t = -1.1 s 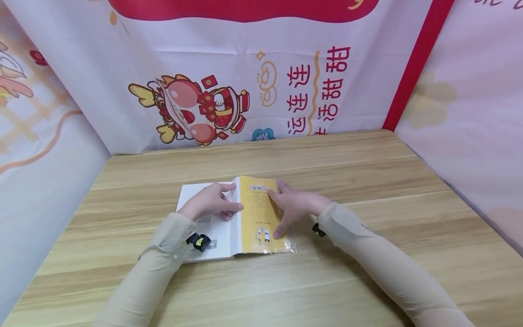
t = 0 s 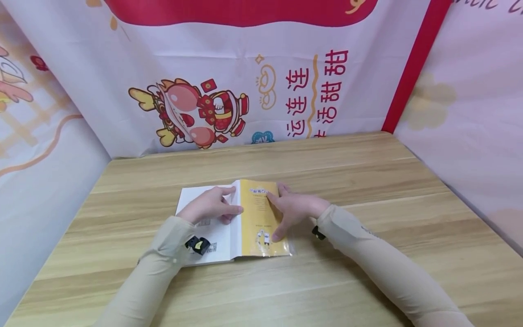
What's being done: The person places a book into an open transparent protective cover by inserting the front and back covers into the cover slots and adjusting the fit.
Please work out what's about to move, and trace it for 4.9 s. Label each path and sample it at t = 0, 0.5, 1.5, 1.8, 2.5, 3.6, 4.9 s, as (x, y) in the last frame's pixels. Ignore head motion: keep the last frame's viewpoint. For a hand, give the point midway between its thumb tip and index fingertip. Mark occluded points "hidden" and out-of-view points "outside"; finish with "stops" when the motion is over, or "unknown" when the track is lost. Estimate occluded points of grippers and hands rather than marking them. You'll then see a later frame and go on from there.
right hand: (265, 213) (265, 214) (265, 215) (264, 215) (268, 210) (264, 207) (264, 198)

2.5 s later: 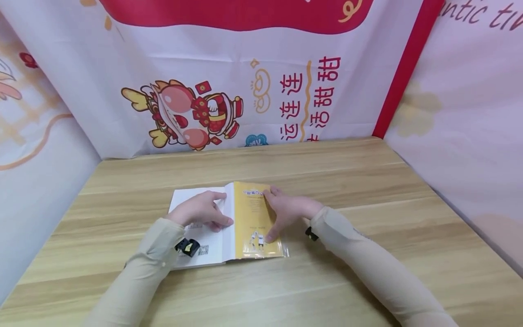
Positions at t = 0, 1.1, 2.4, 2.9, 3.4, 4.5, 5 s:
transparent plastic book cover: (266, 224) (266, 224) (267, 222) (265, 221) (266, 219) (260, 215) (254, 213)
left hand: (226, 209) (229, 207) (230, 201) (231, 205) (231, 205) (232, 205) (245, 200)
right hand: (261, 213) (257, 210) (257, 200) (262, 187) (270, 185) (258, 189) (256, 184)

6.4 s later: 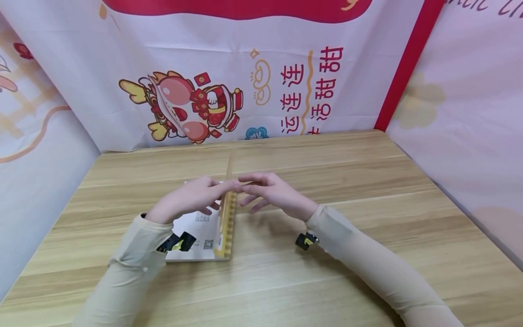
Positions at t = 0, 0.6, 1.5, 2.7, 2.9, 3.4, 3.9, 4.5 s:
transparent plastic book cover: (226, 211) (216, 214) (201, 213) (201, 220) stops
left hand: (231, 190) (219, 189) (191, 199) (174, 221) (175, 221) stops
right hand: (236, 183) (238, 191) (239, 194) (241, 198) (241, 199) (238, 203) (241, 199) (242, 197)

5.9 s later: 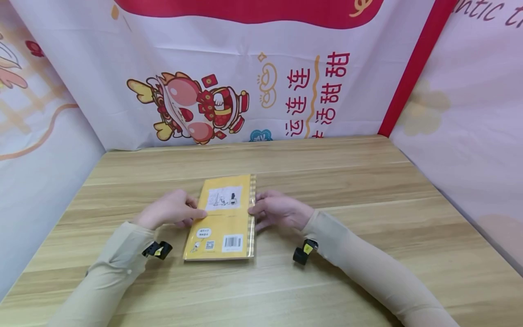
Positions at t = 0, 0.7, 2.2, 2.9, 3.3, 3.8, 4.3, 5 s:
yellow paperback book: (223, 217) (231, 206) (242, 191) (243, 189) (244, 189) (242, 188) (240, 182) (237, 178)
transparent plastic book cover: (223, 217) (231, 206) (242, 191) (243, 189) (244, 189) (242, 188) (240, 182) (237, 178)
left hand: (200, 216) (210, 204) (214, 187) (213, 183) (213, 183) (212, 183) (218, 188) (244, 202)
right hand: (242, 208) (249, 195) (259, 183) (259, 181) (260, 181) (258, 176) (258, 175) (254, 178)

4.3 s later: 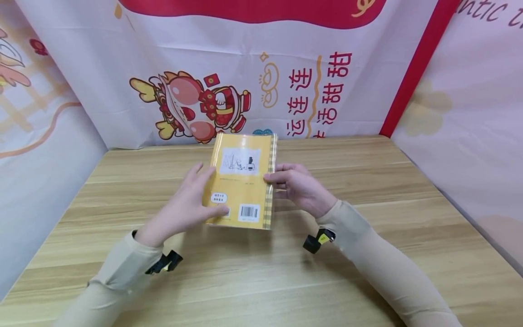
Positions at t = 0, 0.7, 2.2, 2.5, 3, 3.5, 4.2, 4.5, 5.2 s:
yellow paperback book: (242, 181) (238, 178) (244, 166) (252, 164) (256, 165) (257, 165) (253, 164) (250, 165) (255, 168)
transparent plastic book cover: (242, 181) (238, 178) (244, 166) (252, 164) (256, 165) (257, 165) (253, 164) (250, 165) (255, 168)
left hand: (219, 187) (246, 201) (231, 187) (229, 185) (231, 182) (232, 179) (227, 175) (223, 173) (228, 177)
right hand: (259, 174) (256, 177) (249, 167) (251, 163) (262, 166) (258, 164) (262, 164) (263, 162) (269, 160)

